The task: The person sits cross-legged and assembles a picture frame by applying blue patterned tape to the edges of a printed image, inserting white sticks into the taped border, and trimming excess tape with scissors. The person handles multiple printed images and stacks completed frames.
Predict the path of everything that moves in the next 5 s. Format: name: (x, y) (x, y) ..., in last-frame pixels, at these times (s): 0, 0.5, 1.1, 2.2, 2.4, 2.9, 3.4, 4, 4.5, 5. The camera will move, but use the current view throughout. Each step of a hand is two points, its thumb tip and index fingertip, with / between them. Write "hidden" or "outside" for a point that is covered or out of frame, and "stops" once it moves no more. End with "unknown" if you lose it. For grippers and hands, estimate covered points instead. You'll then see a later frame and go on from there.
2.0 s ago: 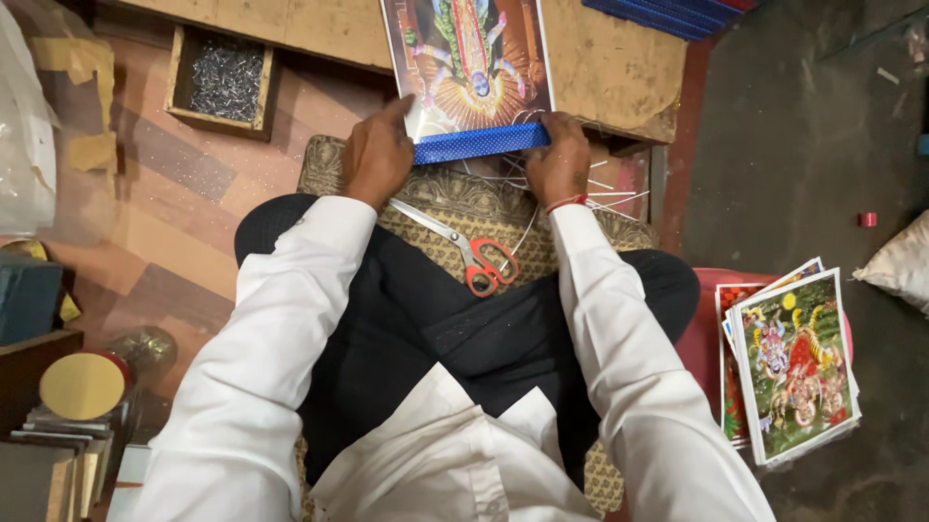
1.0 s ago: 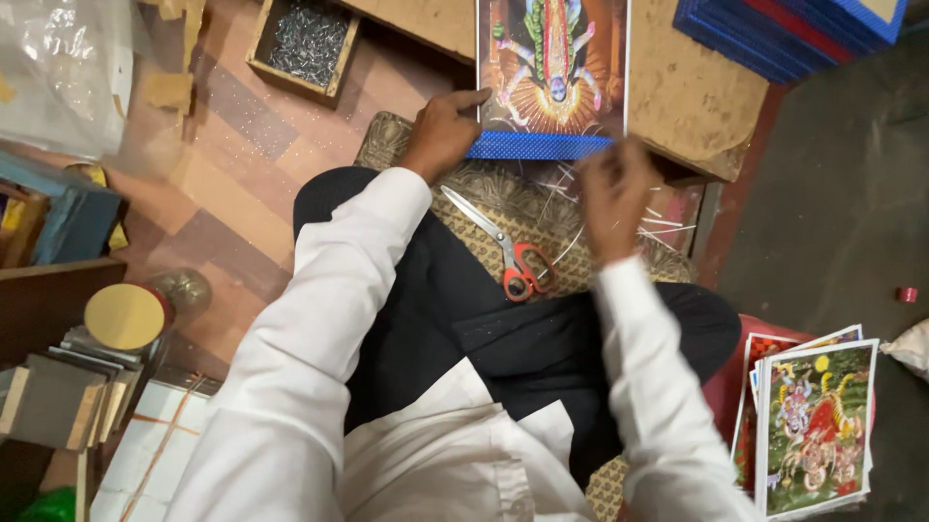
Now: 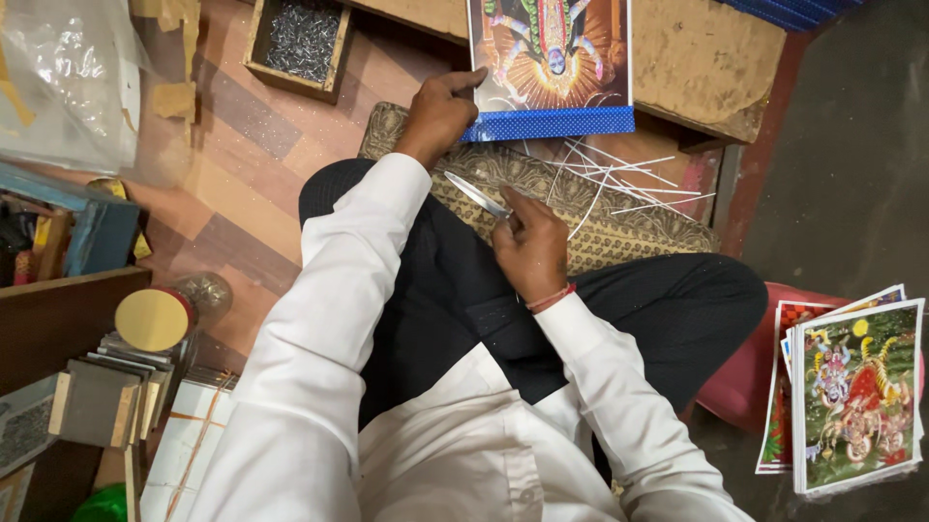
deity picture board with blue taped edges: (549, 36) (548, 27) (548, 27) (681, 331) (647, 434) (636, 458) (631, 502) (607, 480) (620, 510) (617, 490)
left hand: (468, 115)/(478, 72) (433, 51)/outside (471, 65)/(462, 75) (545, 213)/(550, 182) (537, 306)/(553, 266) (542, 319)/(550, 316) (529, 337)/(535, 336) (535, 346)/(532, 351) (531, 349)/(535, 350) (521, 341)/(527, 336)
right hand: (504, 220)/(503, 184) (650, 203)/(646, 202) (688, 81)/(708, 68) (830, 254)/(839, 234) (784, 343)/(792, 317) (769, 361)/(757, 355) (725, 427)/(724, 339) (640, 364)/(644, 371) (678, 427)/(683, 409) (743, 417)/(740, 395)

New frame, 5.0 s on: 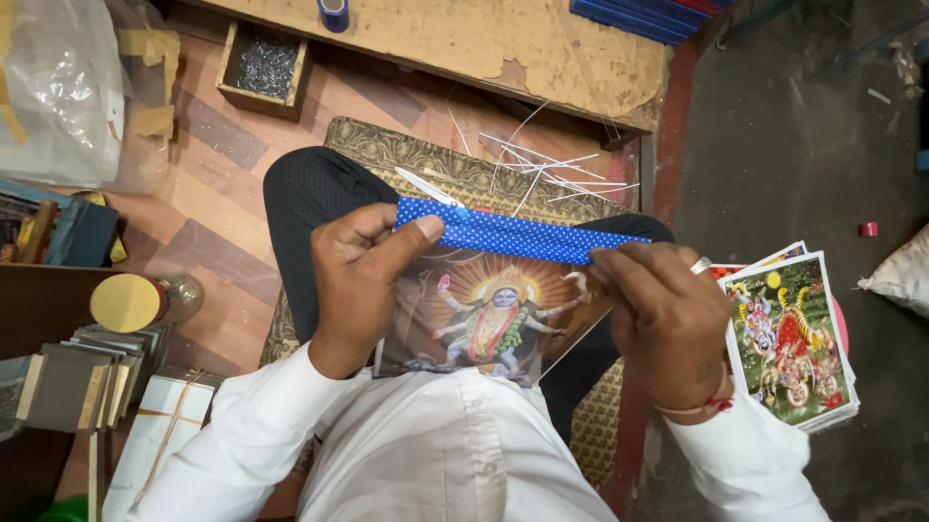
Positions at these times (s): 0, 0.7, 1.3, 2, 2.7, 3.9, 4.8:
deity picture board with blue taped edges: (496, 302) (473, 304) (492, 289) (493, 276) (497, 281) (483, 291) (484, 285)
left hand: (429, 225)/(436, 225) (419, 217)/(425, 220) (413, 197)/(419, 204) (424, 196)/(431, 196) (420, 206)/(427, 205) (429, 204)/(435, 213) (431, 201)/(436, 215)
right hand: (615, 277)/(602, 249) (497, 259)/(484, 231) (688, 129)/(688, 122) (524, 213)/(499, 196) (586, 96)/(607, 83) (564, 179)/(567, 143) (568, 178)/(580, 143)

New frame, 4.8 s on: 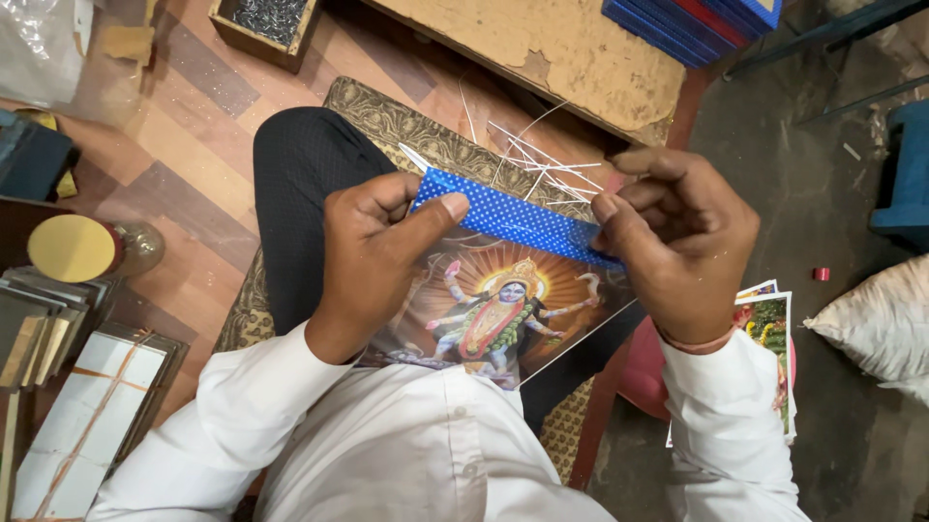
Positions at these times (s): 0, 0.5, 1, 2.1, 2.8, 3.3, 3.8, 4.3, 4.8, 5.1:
deity picture board with blue taped edges: (496, 297) (496, 298) (494, 295) (501, 292) (513, 276) (551, 114) (502, 121) (482, 126) (470, 114) (473, 115)
left hand: (457, 200)/(459, 215) (458, 201)/(448, 225) (459, 203)/(450, 224) (450, 200)/(450, 211) (473, 168)/(462, 193) unknown
right hand: (603, 199)/(622, 164) (608, 196)/(633, 167) (601, 194)/(638, 165) (614, 111)/(616, 101) (629, 255)/(607, 242) (619, 145)/(623, 131) (574, 100)/(602, 60) (499, 81)/(505, 90) (489, 112)/(487, 75) (497, 91)/(492, 71)

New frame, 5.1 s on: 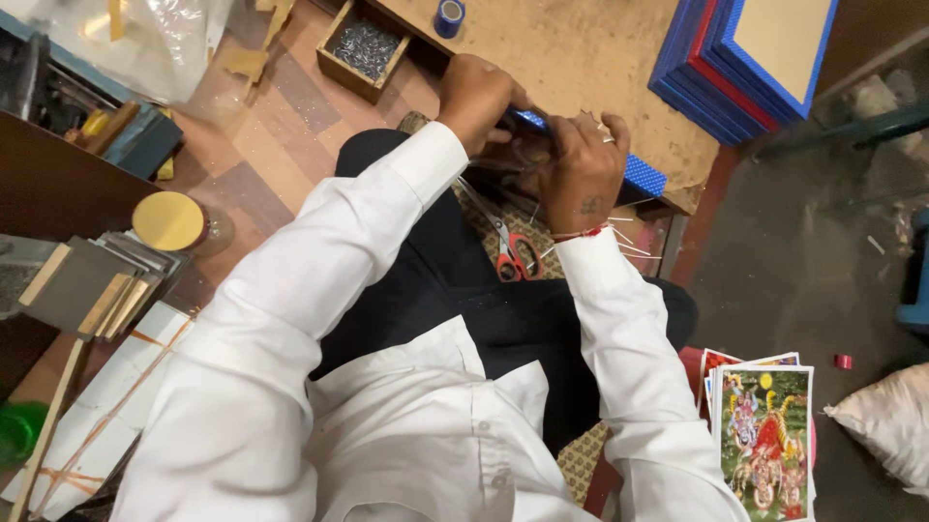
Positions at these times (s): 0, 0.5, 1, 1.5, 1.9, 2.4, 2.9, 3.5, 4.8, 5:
deity picture board with blue taped edges: (528, 157) (543, 162) (584, 193) (569, 203) (566, 194) (566, 187) (571, 179) (574, 164) (596, 154) (595, 151)
left hand: (522, 95)/(518, 96) (524, 99)/(522, 98) (576, 181)/(602, 125) (613, 181)/(585, 165) (605, 173)/(586, 149) (601, 141)/(576, 128) (564, 147)/(571, 136) (535, 111)/(515, 69) (574, 145)/(578, 125) (574, 145)/(581, 128)
right hand: (553, 139)/(552, 122) (545, 150)/(547, 131) (650, 195)/(643, 196) (637, 191)/(632, 202) (657, 201)/(676, 190) (613, 190)/(617, 170) (589, 170)/(597, 154) (638, 175)/(652, 168) (531, 179)/(541, 182) (528, 184)/(538, 184)

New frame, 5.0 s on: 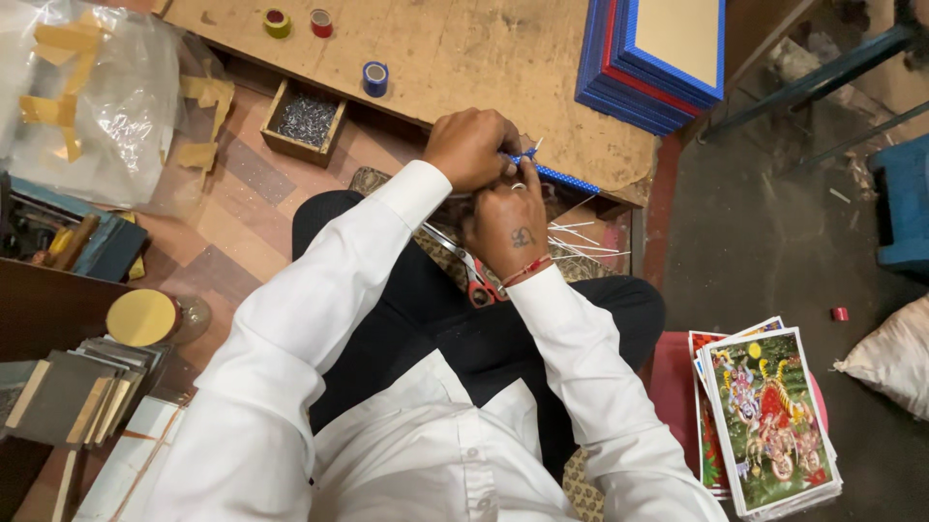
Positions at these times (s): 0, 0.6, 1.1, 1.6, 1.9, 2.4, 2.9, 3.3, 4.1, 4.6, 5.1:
deity picture board with blue taped edges: (528, 171) (526, 175) (525, 179) (531, 185) (501, 184) (511, 197) (506, 200) (508, 199) (513, 211) stops
left hand: (508, 169)/(511, 152) (506, 169)/(511, 154) (505, 174)/(510, 157) (499, 169)/(528, 161) (498, 161)/(516, 133) (521, 159)/(524, 153) (515, 160)/(507, 160) (515, 161)/(508, 159) (518, 175)/(501, 178) stops
right hand: (474, 213)/(484, 211) (465, 222)/(480, 215) (467, 225)/(480, 218) (460, 227)/(472, 219) (484, 204)/(491, 199) (532, 187)/(544, 173) (525, 202)/(525, 196) (543, 178)/(546, 171) (540, 184)/(536, 180) (537, 183)/(532, 183) (537, 185)/(534, 187)

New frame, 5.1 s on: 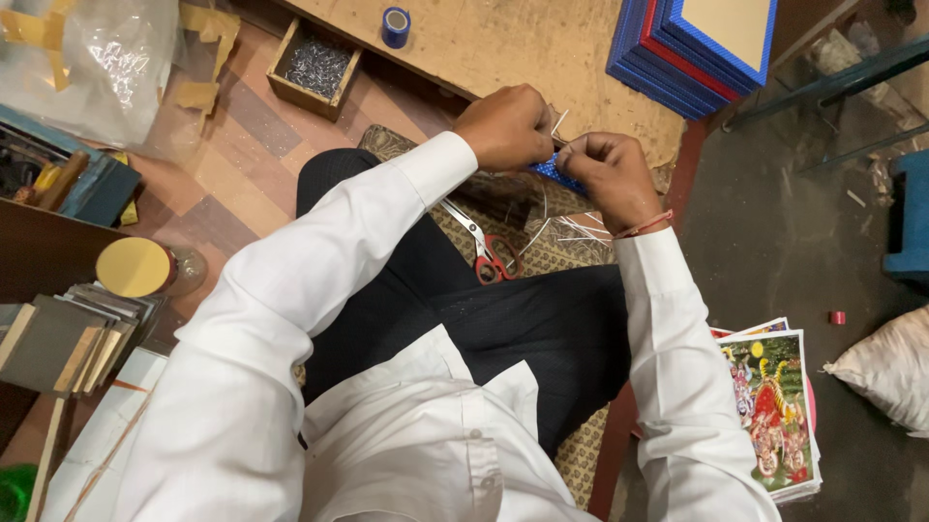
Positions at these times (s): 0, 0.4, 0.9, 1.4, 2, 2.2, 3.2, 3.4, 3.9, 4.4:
deity picture board with blue taped edges: (530, 186) (531, 187) (527, 184) (523, 186) (529, 183) (533, 182) (591, 148) (621, 124) (565, 162) (566, 163)
left hand: (538, 148)/(531, 154) (527, 130)/(521, 139) (541, 119)/(545, 107) (544, 128)/(549, 113) (531, 169)/(522, 151) (527, 163)/(521, 145) (438, 110)/(464, 98) (456, 148)/(497, 146) (483, 195)/(478, 175) (480, 206)/(476, 174)
right hand: (564, 160)/(560, 163) (574, 156)/(571, 150) (549, 183)/(555, 155) (544, 183)/(548, 159) (543, 168)/(552, 146) (543, 161)/(548, 146) (586, 252)/(583, 236) (563, 252)/(555, 246) (532, 264)/(525, 256) (578, 254)/(569, 236)

